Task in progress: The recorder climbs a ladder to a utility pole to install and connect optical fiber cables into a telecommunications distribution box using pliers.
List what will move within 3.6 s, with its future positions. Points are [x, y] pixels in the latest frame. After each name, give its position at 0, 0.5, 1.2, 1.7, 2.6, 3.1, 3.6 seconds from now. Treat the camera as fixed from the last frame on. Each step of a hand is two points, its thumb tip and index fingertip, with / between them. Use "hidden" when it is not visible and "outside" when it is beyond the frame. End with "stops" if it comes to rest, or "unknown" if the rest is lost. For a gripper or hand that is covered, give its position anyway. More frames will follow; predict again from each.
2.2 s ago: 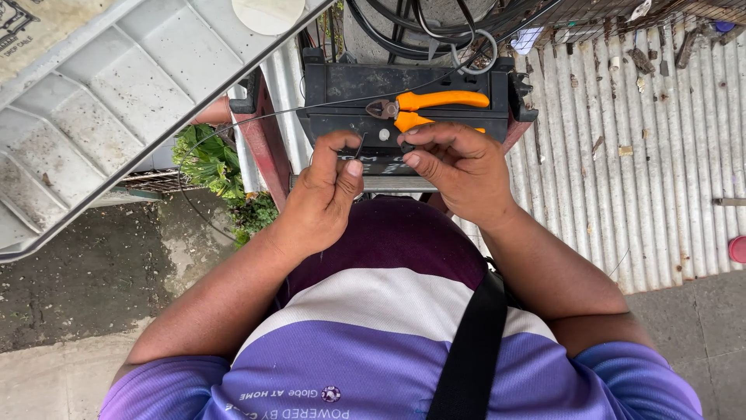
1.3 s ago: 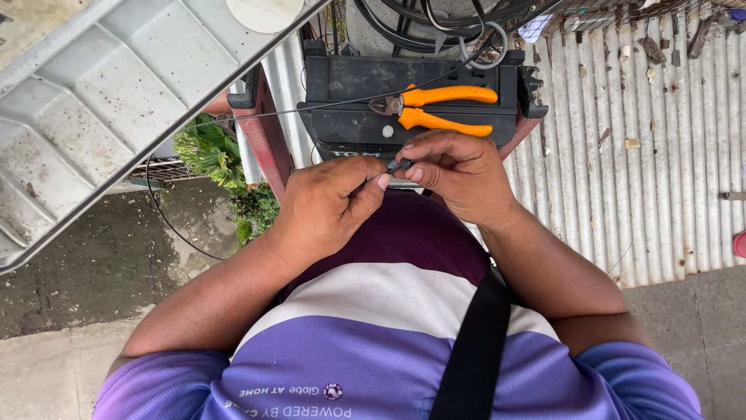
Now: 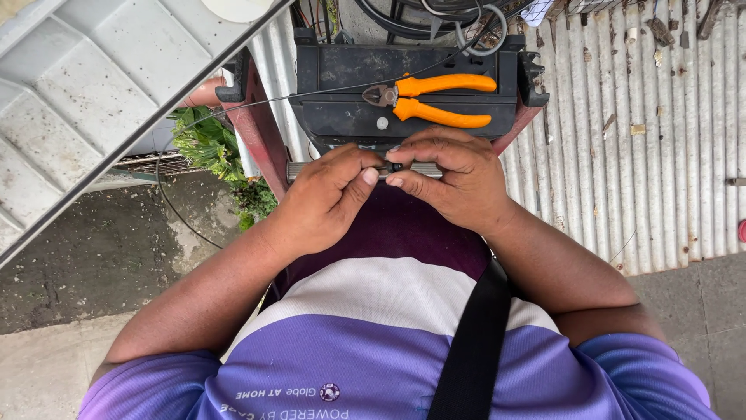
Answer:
thin black fiber optic cable: [157, 163] [188, 161] [176, 165] [180, 161] [175, 175] [163, 194] [225, 229]
small black rubber grommet: [393, 167] [396, 185] [378, 172] hidden hidden hidden hidden
left hand: [379, 173]/[383, 171] [386, 191]/[379, 196] [360, 168]/[355, 195] [377, 156]/[391, 177] [376, 186]/[375, 186] [380, 212]/[365, 211] [367, 208]/[349, 203]
right hand: [392, 184]/[393, 158] [396, 202]/[393, 175] [398, 177]/[389, 155] [391, 166]/[391, 160] [424, 181]/[427, 142] [432, 200]/[436, 197] [682, 146]/[695, 138]

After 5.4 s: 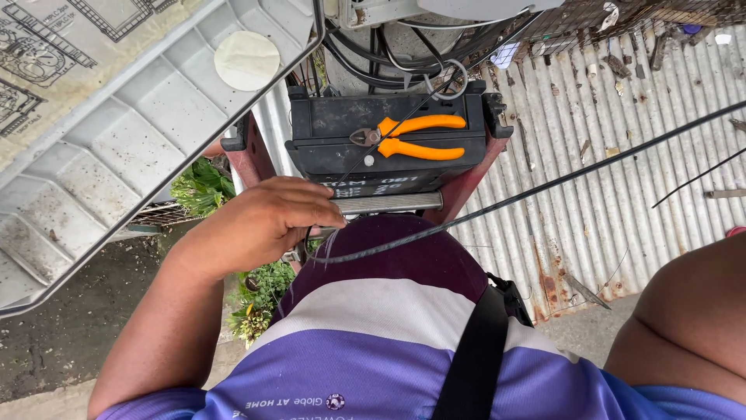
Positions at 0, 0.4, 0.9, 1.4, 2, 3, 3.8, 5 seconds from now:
thin black fiber optic cable: [385, 247] [392, 184] [245, 176] [229, 222] [214, 246] [181, 254] [172, 248] [166, 265]
left hand: [317, 238]/[342, 221] [352, 185]/[363, 143] [401, 191]/[403, 186] [401, 236]/[390, 231] [358, 257]/[350, 257] [357, 261]/[358, 203] [391, 219]/[390, 214] [339, 238]/[326, 238]

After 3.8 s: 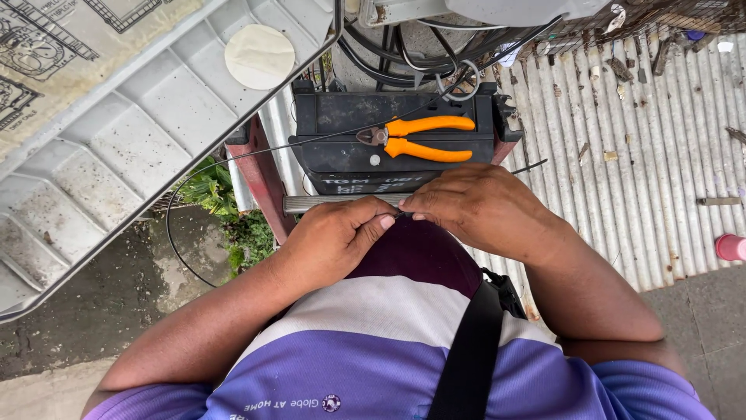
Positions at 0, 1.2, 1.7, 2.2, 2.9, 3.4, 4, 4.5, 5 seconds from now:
thin black fiber optic cable: [173, 245] [167, 263] [218, 257] [202, 249] [332, 208] [333, 208] [344, 197] [345, 207] [349, 211]
left hand: [394, 223]/[392, 217] [341, 239]/[327, 239] [354, 182]/[357, 170] [394, 185]/[397, 179] [394, 75]/[385, 60] [449, 10]/[429, 14] outside/[448, 2] [432, 8]/[453, 6] [426, 77]/[412, 51]
right hand: [415, 225]/[407, 207] [493, 186]/[497, 166] [467, 145]/[448, 139] [400, 93]/[390, 101] [405, 50]/[409, 92] [449, 72]/[455, 106] [435, 55]/[446, 88] [425, 36]/[434, 59] [417, 25]/[419, 51]

